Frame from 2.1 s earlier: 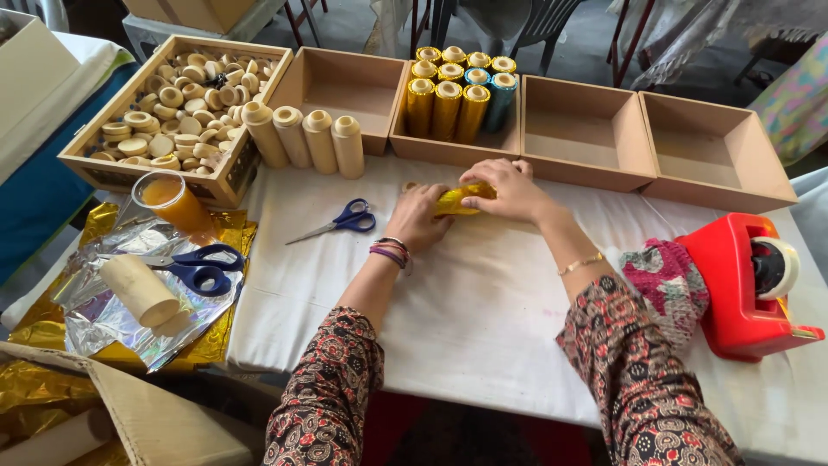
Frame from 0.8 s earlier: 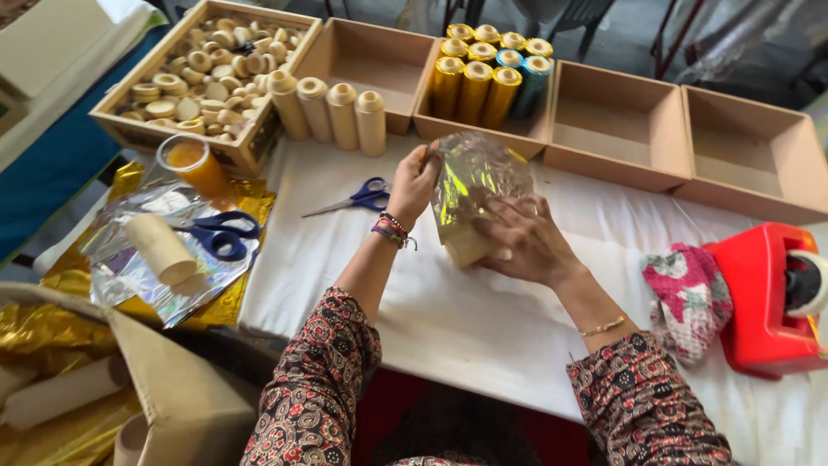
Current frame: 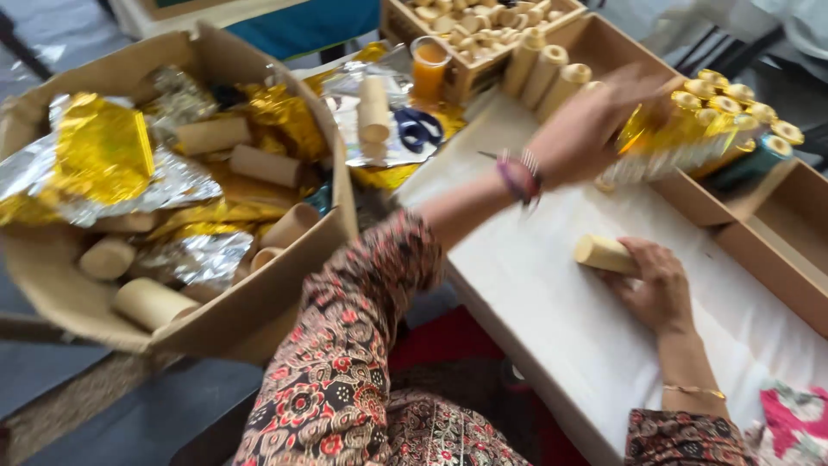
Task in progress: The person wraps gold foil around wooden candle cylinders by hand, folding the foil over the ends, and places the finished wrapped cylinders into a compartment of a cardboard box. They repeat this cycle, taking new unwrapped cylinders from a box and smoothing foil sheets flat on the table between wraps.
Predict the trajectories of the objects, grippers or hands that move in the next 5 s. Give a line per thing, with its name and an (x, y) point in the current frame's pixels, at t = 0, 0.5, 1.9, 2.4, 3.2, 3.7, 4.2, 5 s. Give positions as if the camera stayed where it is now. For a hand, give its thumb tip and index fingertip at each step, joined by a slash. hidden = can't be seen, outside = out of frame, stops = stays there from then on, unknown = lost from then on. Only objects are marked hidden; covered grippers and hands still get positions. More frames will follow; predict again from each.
wooden cylinder: (611, 255) (611, 252) (610, 252) (675, 278) (774, 309) stops
gold foil sheet: (673, 140) (205, 22) hidden hidden hidden hidden hidden hidden
gold foil sheet: (281, 119) (281, 119) (282, 143) (357, 79) (641, 248) (628, 247) (610, 255) (603, 257)
left hand: (631, 150)/(653, 127) (220, 59)/(223, 53) (272, 146)/(270, 122) (382, 40)/(363, 22) (589, 292)/(598, 286) (579, 250)/(605, 243) (586, 229)/(598, 208) (593, 250)/(603, 212)
right hand: (604, 273)/(619, 240) (603, 269)/(621, 237) (602, 271)/(624, 240) (656, 290)/(694, 280) (631, 286)/(652, 254) (575, 295)/(616, 260) (614, 280)/(634, 260) (638, 241)/(638, 226)

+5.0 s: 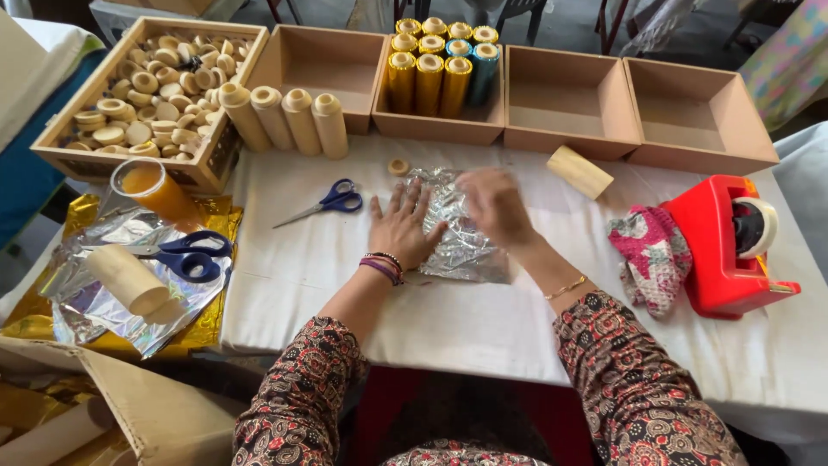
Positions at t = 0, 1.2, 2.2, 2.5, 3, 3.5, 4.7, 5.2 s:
wooden cylinder: (580, 172) (580, 172) (580, 172) (580, 172) (580, 172) (580, 172) (580, 172) (534, 199)
gold foil sheet: (457, 225) (462, 220) (433, 189) (432, 185) (475, 220) (485, 232) (496, 222) (493, 224)
left hand: (446, 222)/(428, 184) (444, 222)/(439, 193) (409, 211)/(420, 166) (479, 219)/(477, 187) (485, 211)/(477, 202) (497, 261)/(491, 193) (476, 279)/(483, 199) (479, 278)/(483, 198)
right hand: (469, 189)/(460, 179) (471, 238)/(485, 195) (520, 209)/(519, 189) (510, 215)/(500, 203) (505, 228)/(503, 210) (496, 252)/(493, 204) (549, 188)/(568, 157) (534, 228)/(533, 187)

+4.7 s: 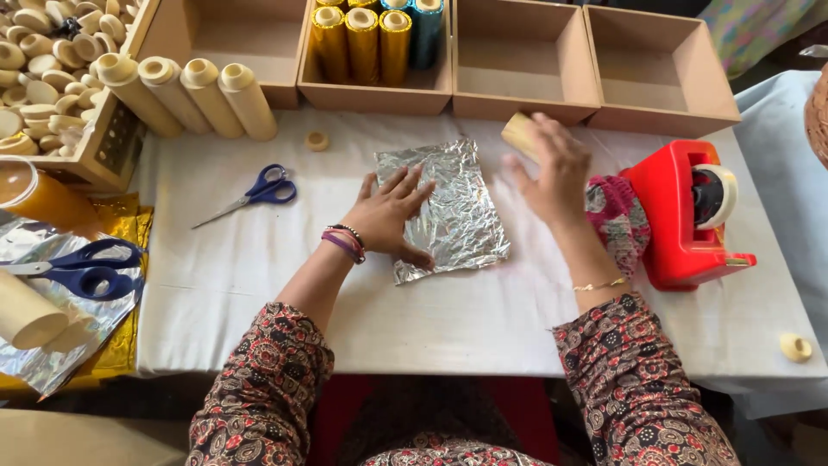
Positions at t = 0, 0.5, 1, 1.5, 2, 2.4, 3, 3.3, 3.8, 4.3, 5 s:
wooden cylinder: (525, 135) (484, 181) (435, 231) (434, 237) (436, 235) (437, 229) (437, 225) (434, 224) (431, 221) (439, 224) (444, 228)
gold foil sheet: (444, 210) (441, 213) (433, 194) (441, 192) (439, 194) (444, 193) (446, 191) (445, 192) (443, 191) (445, 198) (457, 207)
left hand: (429, 272)/(431, 181) (431, 270)/(431, 180) (396, 282)/(393, 209) (412, 279)/(407, 273) (404, 247)/(401, 246) (400, 240)/(397, 239) (400, 237)/(397, 232) (401, 232)/(383, 213) (397, 218)/(378, 208) (395, 206)/(382, 199) (398, 205)/(384, 197)
right hand: (501, 166)/(519, 129) (486, 213)/(482, 167) (445, 244)/(434, 214) (445, 236)/(434, 219) (451, 287)/(428, 212) (454, 262)/(445, 222) (453, 251)/(447, 214) (452, 242)/(445, 213) (450, 226)/(443, 210) (456, 226)/(449, 204) (424, 270)/(418, 251)

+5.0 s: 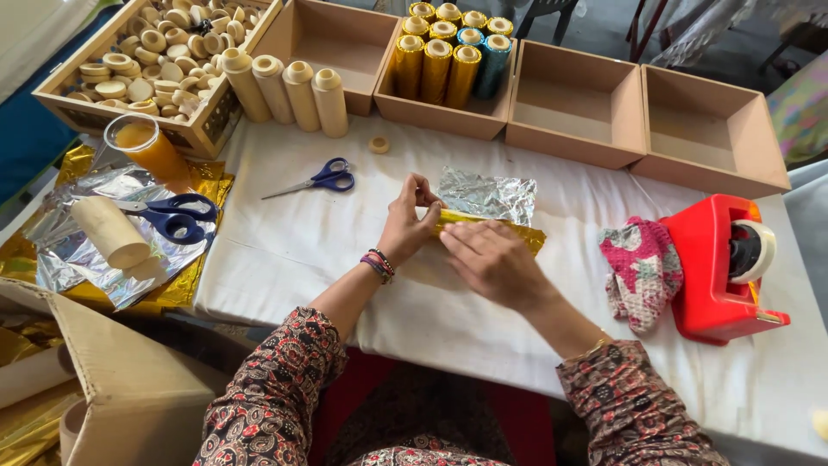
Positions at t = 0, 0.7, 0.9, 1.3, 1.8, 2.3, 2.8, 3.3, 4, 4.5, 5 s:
wooden cylinder: (474, 228) (466, 221) (468, 215) (474, 201) (471, 197) (475, 187) (475, 184) (468, 150) (511, 166) (498, 173) (473, 186)
gold foil sheet: (489, 211) (484, 205) (484, 204) (480, 194) (476, 196) (476, 188) (475, 184) (475, 147) (517, 162) (503, 168) (474, 182)
left hand: (436, 202)/(425, 192) (442, 238)/(446, 201) (442, 232)/(447, 198) (442, 222)/(446, 174) (442, 220)/(439, 188) (449, 210)/(448, 177) (449, 203)/(447, 165) (444, 183)/(434, 162) (472, 204)/(484, 194) (479, 225)/(485, 198) (461, 202)/(472, 168)
right hand: (449, 259)/(446, 240) (463, 236)/(452, 208) (465, 233)/(455, 196) (463, 222)/(464, 182) (464, 222)/(463, 176) (468, 197)/(461, 172) (468, 196)/(463, 167) (509, 169)/(523, 138) (494, 197)/(491, 180) (478, 209)/(479, 193) (469, 214)/(483, 180)

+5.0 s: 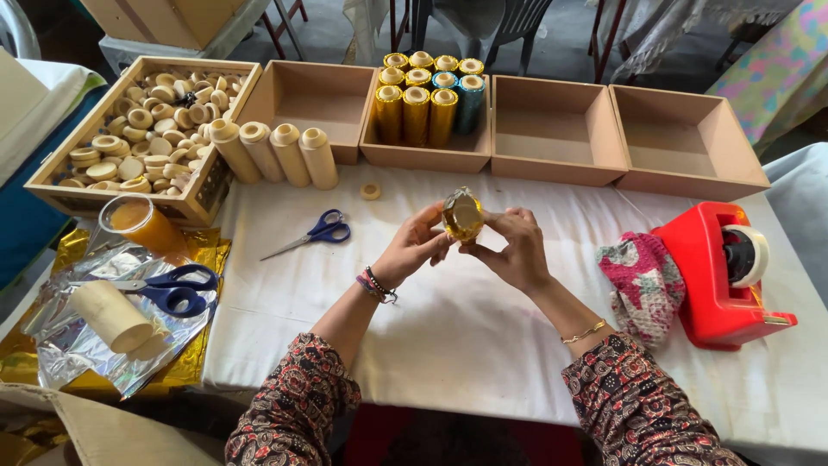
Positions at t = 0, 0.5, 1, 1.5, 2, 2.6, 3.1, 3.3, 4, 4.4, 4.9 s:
wooden cylinder: (463, 220) (453, 233) (456, 236) (456, 236) (456, 234) (459, 235) (458, 236) (459, 235) (472, 221) (458, 232) (455, 233)
gold foil sheet: (463, 216) (449, 230) (450, 233) (452, 235) (453, 233) (454, 232) (452, 233) (453, 233) (472, 221) (458, 232) (455, 233)
left hand: (453, 238)/(460, 203) (445, 225)/(451, 215) (444, 231)/(449, 220) (451, 231)/(449, 222) (457, 231)/(459, 219) (444, 220)/(462, 214) (453, 234)/(463, 215) (451, 228)/(462, 216) (402, 200)/(389, 167) (383, 202)/(376, 184) (389, 198)/(381, 175)
right hand: (462, 248)/(472, 214) (460, 252)/(466, 215) (461, 254)/(465, 222) (462, 253)/(467, 221) (462, 250)/(471, 218) (463, 250)/(471, 218) (463, 251)/(471, 218) (462, 251)/(471, 219) (466, 237)/(470, 217) (459, 249)/(460, 228) (456, 252)/(456, 233)

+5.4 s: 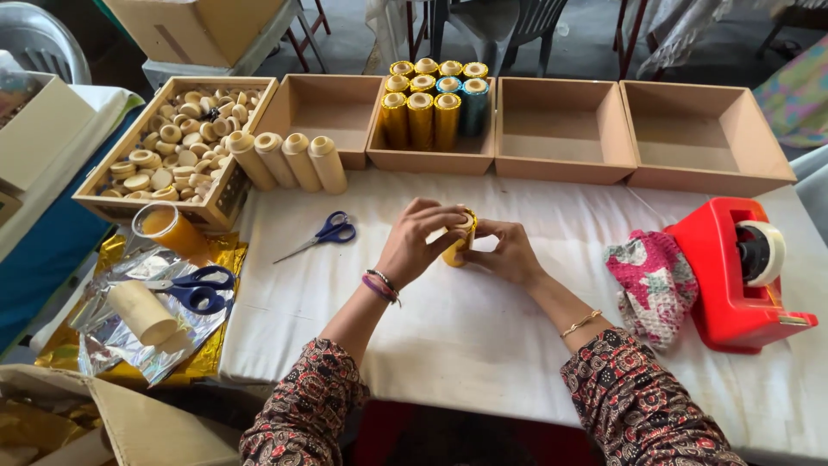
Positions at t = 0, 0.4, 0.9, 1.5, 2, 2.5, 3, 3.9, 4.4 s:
wooden cylinder: (458, 239) (463, 239) (454, 237) (449, 227) (438, 213) (450, 119) stops
gold foil sheet: (458, 239) (463, 239) (454, 237) (449, 227) (438, 213) (450, 119) stops
small wooden ring cap: (459, 219) (464, 221) (458, 219) (457, 209) (455, 186) (454, 97) (459, 103) (458, 96) (458, 96)
left hand: (460, 239)/(460, 223) (461, 246)/(465, 219) (465, 252)/(464, 226) (453, 257)/(442, 202) (453, 252)/(446, 207) (456, 235)/(426, 181) (461, 236)/(438, 180) (460, 241)/(449, 189) (355, 167)/(346, 138)
right hand: (459, 255)/(459, 235) (461, 254)/(461, 234) (458, 257)/(459, 233) (452, 251)/(455, 227) (454, 225)/(459, 206) (451, 128)/(479, 117) (455, 132)/(491, 120) (465, 123)/(492, 116) outside

